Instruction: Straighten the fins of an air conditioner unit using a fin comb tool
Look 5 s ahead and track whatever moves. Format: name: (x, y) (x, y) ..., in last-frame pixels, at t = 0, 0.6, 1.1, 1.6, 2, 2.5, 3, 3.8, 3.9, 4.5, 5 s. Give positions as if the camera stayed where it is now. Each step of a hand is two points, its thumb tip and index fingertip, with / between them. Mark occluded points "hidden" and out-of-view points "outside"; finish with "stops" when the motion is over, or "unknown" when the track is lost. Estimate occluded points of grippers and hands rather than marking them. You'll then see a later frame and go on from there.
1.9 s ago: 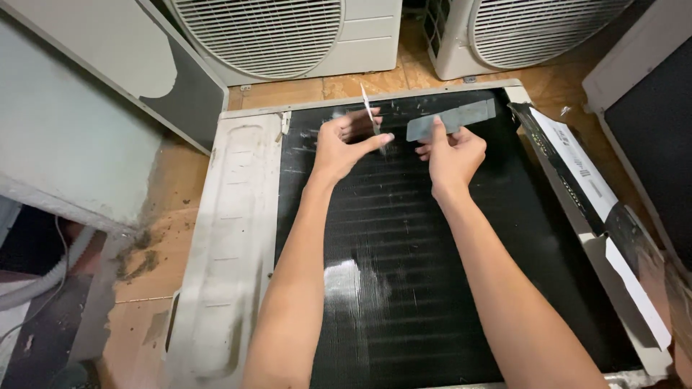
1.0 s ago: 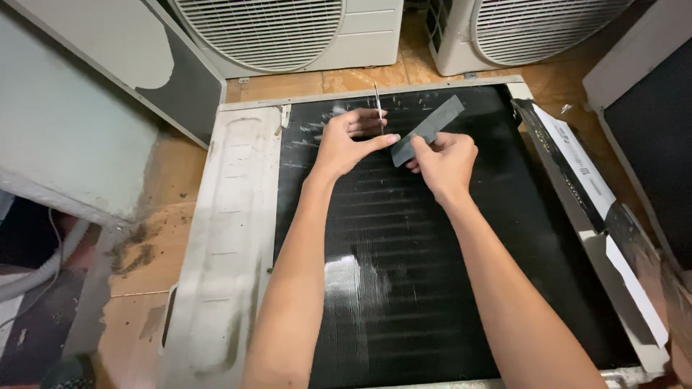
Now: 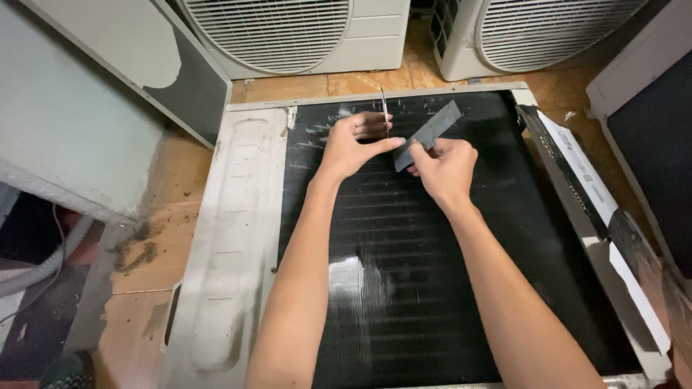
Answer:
flat grey metal strip: (428, 135) (414, 127) (424, 129) (437, 126) (426, 131) (418, 126) (419, 126) (413, 126) (410, 125) (429, 122) (441, 122)
right hand: (413, 144)/(415, 165) (408, 139)/(413, 168) (411, 137)/(409, 161) (425, 133)/(419, 151) (411, 137)/(411, 160) (405, 134)/(407, 163) (409, 133)/(410, 165) (406, 137)/(411, 164) (404, 136)/(409, 162) (418, 126)/(411, 144) (426, 127)/(421, 146)

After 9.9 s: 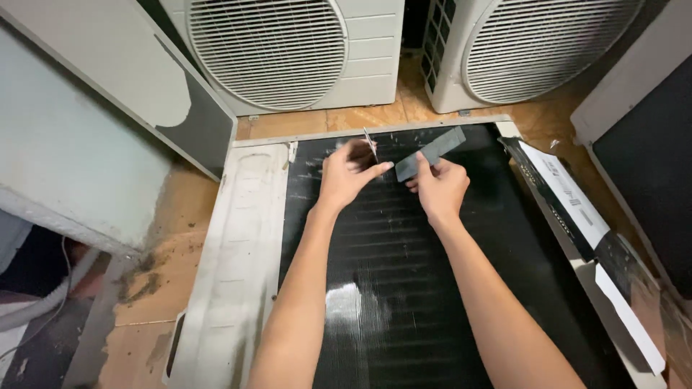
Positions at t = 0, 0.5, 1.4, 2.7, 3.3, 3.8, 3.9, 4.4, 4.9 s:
flat grey metal strip: (430, 153) (430, 149) (425, 152) (405, 150) (403, 145) (418, 144) (429, 140) (431, 148) (430, 149)
thin white and silver fin comb blade: (372, 150) (372, 146) (372, 144) (372, 141) (372, 138) (375, 138) (376, 136) (381, 140) (374, 146)
right hand: (418, 154)/(413, 170) (417, 155)/(414, 173) (413, 157)/(411, 176) (397, 160)/(406, 189) (395, 155)/(403, 185) (406, 148)/(406, 166) (414, 144)/(414, 167) (420, 151)/(415, 169) (418, 154)/(413, 170)

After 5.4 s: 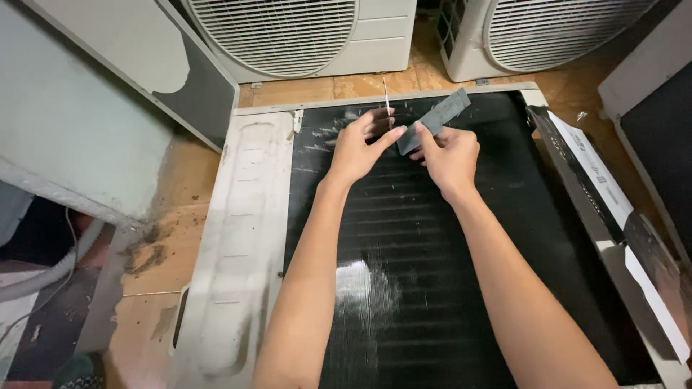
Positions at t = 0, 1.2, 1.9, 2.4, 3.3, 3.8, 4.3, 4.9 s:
flat grey metal strip: (434, 121) (434, 120) (471, 117) (469, 119) (468, 119) stops
thin white and silver fin comb blade: (388, 110) (387, 107) (392, 112) (393, 114) (377, 114) (381, 113) (391, 96) (395, 102)
left hand: (403, 128)/(393, 109) (404, 131)/(395, 112) (407, 134)/(396, 114) (409, 137)/(396, 117) (396, 126)/(383, 105) (400, 127)/(386, 108) (409, 115)/(394, 102) (411, 120)/(395, 101)
right hand: (418, 128)/(419, 150) (419, 122)/(419, 140) (456, 117)/(448, 131) (455, 120)/(447, 131) (454, 119)/(447, 133) (453, 119)/(445, 133) (449, 118)/(442, 135) (449, 117)/(440, 136)

